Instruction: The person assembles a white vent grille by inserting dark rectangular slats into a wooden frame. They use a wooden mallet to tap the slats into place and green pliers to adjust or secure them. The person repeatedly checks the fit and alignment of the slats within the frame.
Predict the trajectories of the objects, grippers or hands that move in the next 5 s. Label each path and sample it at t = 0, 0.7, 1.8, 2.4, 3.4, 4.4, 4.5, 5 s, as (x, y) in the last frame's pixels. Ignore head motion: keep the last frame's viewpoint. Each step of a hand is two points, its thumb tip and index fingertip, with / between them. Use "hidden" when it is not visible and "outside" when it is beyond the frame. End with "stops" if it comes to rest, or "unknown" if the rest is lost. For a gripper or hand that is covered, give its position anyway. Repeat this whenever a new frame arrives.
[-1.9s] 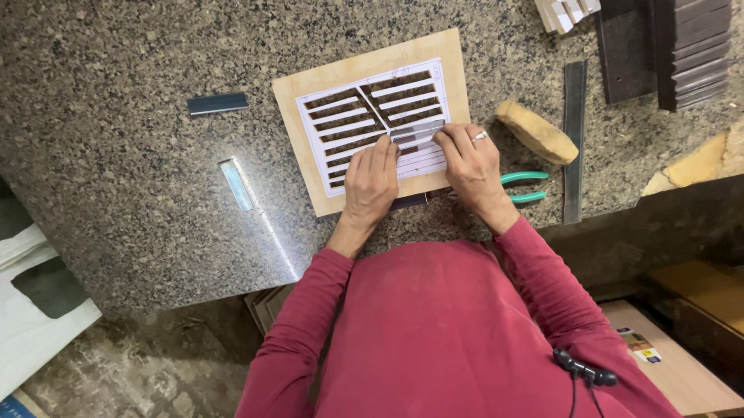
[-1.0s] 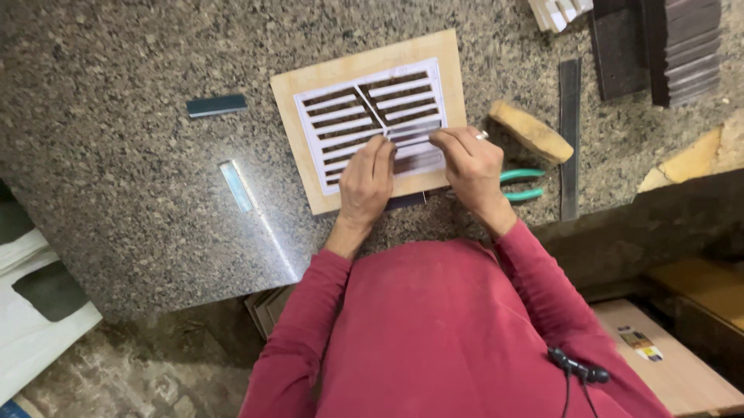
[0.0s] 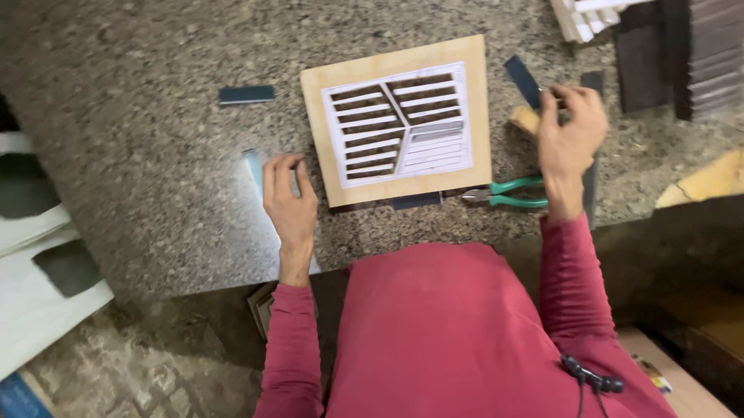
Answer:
dark metal slat: (253, 170) (260, 159) (418, 159) (452, 154) (437, 151) (438, 152) (439, 152) (443, 159)
left hand: (299, 165)/(299, 159) (264, 171)/(248, 166) (416, 162)/(419, 154) (431, 159)/(447, 149) (367, 142)/(370, 133) (408, 156)/(421, 144) (408, 156)/(421, 145) (407, 167)/(421, 159)
right hand: (553, 98)/(556, 90) (548, 167)/(548, 160) (514, 181)/(516, 171) (498, 159)/(499, 147) (469, 140)/(471, 136) (470, 141)/(471, 138) (470, 142)/(473, 138) (471, 151)/(471, 147)

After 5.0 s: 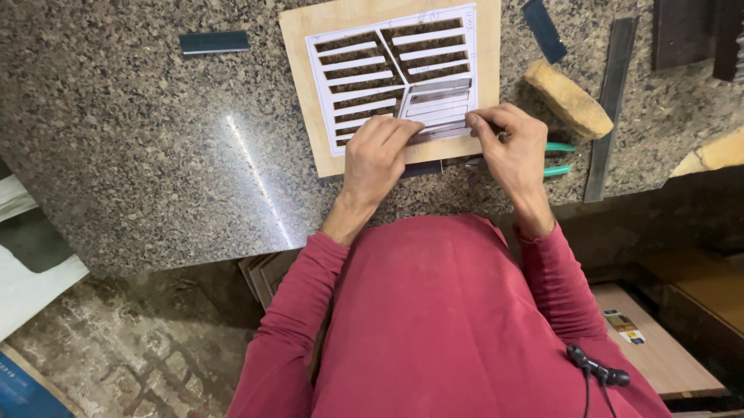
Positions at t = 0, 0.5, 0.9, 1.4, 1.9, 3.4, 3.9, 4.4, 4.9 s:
dark metal slat: (439, 128) (436, 132) (430, 134) (421, 142) (422, 140) (323, 173) stops
dark metal slat: (214, 43) (214, 43) (214, 43) (214, 43) (202, 44) (436, 139) (441, 144) (439, 131) (430, 114)
left hand: (399, 135)/(415, 126) (407, 137)/(414, 134) (361, 119)/(373, 105) (323, 102)/(328, 87) (205, 63)/(184, 40) (410, 170)/(430, 148) (402, 152)/(425, 129) (393, 142)/(407, 127) (394, 142)/(407, 126)
right hand: (470, 116)/(470, 111) (470, 117)/(469, 109) (468, 116)/(470, 109) (461, 123)/(465, 113) (463, 134)/(463, 124) (435, 184)/(441, 141) (464, 158)/(450, 143) (481, 136)/(473, 122) (472, 134)/(464, 124)

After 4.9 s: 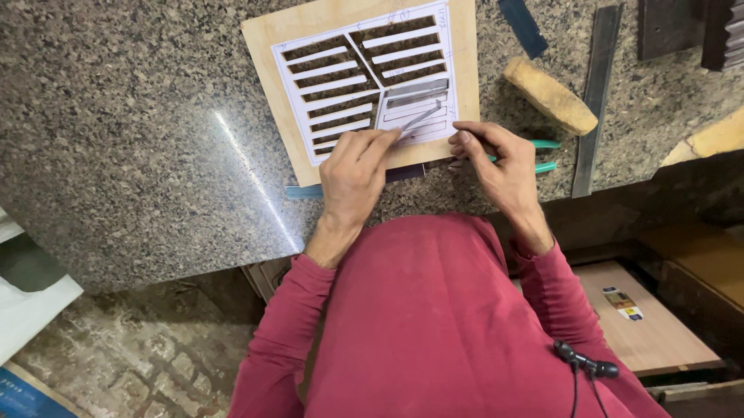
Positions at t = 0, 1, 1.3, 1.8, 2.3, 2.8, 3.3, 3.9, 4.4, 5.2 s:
dark metal slat: (416, 122) (426, 142) (389, 123) (354, 179) (393, 176) stops
dark metal slat: (405, 173) (405, 173) (405, 173) (426, 165) (434, 143) (386, 113) (421, 115) (424, 118) (419, 119) (427, 115)
left hand: (383, 147)/(396, 131) (400, 169)/(408, 151) (359, 141)/(368, 133) (329, 176)/(336, 170) (397, 168)/(392, 145) (354, 131)/(357, 122) (385, 126)/(399, 115) (384, 134)/(398, 122) (384, 125)/(385, 113) (395, 131)/(406, 112)
right hand: (465, 136)/(457, 125) (472, 136)/(460, 116) (431, 174)/(438, 165) (462, 166)/(469, 157) (461, 135)/(468, 125) (437, 132)/(433, 105) (461, 111)/(459, 103) (457, 109)/(455, 104) (455, 106)/(455, 102) (459, 106)/(464, 102)

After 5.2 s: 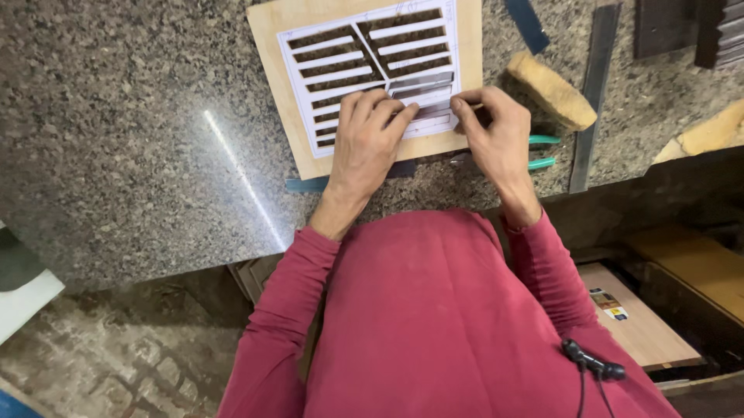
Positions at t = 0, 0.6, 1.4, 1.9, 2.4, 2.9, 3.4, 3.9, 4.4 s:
wooden board with white slotted template: (369, 74) (369, 74) (369, 74) (369, 27) outside (417, 18) (434, 58) (402, 20) (397, 23)
wooden block mallet: (552, 91) (579, 65) (527, 124) (576, 105) stops
green-handled pliers: (537, 152) (537, 152) (537, 152) (537, 152) (516, 188) (511, 221) (432, 114) (344, 13) (346, 19)
dark metal slat: (431, 109) (430, 114) (356, 57) stops
left hand: (399, 126)/(410, 107) (400, 124)/(415, 103) (381, 138)/(381, 108) (264, 82)/(257, 64) (323, 37)/outside (356, 4)/outside (363, 54)/(361, 32) (390, 87)/(367, 65) (397, 84)/(367, 67)
right hand: (462, 102)/(466, 99) (575, 96)/(610, 57) (524, 150)/(546, 125) (517, 176)/(547, 133) (513, 181)/(535, 149) (514, 198)/(565, 154) (482, 87)/(480, 60) outside outside

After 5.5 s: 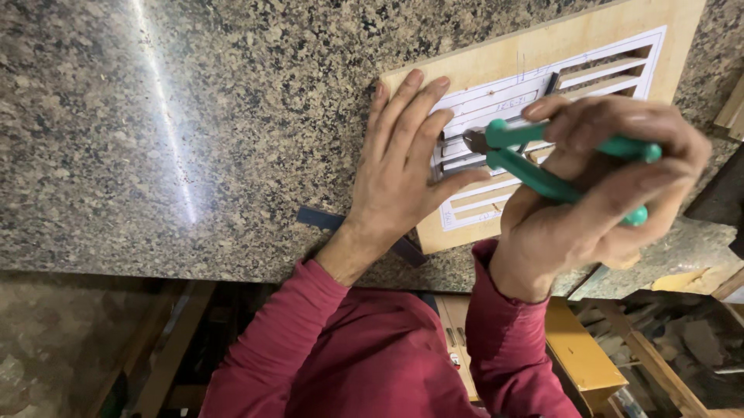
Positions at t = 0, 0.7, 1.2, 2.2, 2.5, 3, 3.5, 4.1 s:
wooden board with white slotted template: (537, 128) (539, 160) (553, 163) (552, 141) (548, 138) (547, 134) (548, 133) (550, 129)
green-handled pliers: (541, 157) (482, 90) (680, 230) (588, 184) (568, 171) (558, 155) (554, 152) (544, 146)
left hand: (480, 174)/(446, 118) (490, 187)/(442, 122) (470, 220)/(421, 132) (478, 180)/(420, 103) (470, 161)/(423, 107) (475, 165)/(421, 108) (473, 160)/(421, 104) (488, 171)/(424, 102)
right hand: (672, 182)/(627, 131) outside outside (737, 169)/(671, 94) (708, 153)/(635, 89) (696, 109)/(612, 75) (690, 113)/(609, 69) (700, 74)/(590, 80)

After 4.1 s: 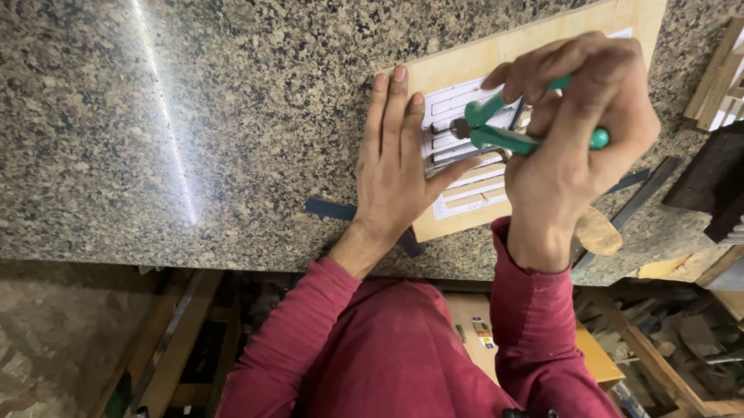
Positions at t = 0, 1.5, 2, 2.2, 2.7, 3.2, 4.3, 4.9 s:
wooden board with white slotted template: (523, 118) (530, 159) (522, 125) (524, 118) (523, 112) (533, 118) (522, 112) (517, 110)
green-handled pliers: (502, 124) (495, 95) (552, 150) (544, 158) (525, 145) (513, 163) (520, 141) (515, 139)
left hand: (472, 158)/(415, 96) (483, 179)/(417, 119) (475, 161)/(412, 99) (474, 158)/(405, 96) (472, 153)/(409, 90) (473, 152)/(419, 88) (469, 147)/(409, 85) (467, 149)/(446, 95)
right hand: (608, 67)/(541, 73) outside/(525, 6) (630, 139)/(634, 67) (667, 167)/(703, 83) (630, 176)/(646, 103) (614, 226)/(580, 190) (619, 170)/(620, 97) (609, 168)/(624, 88)

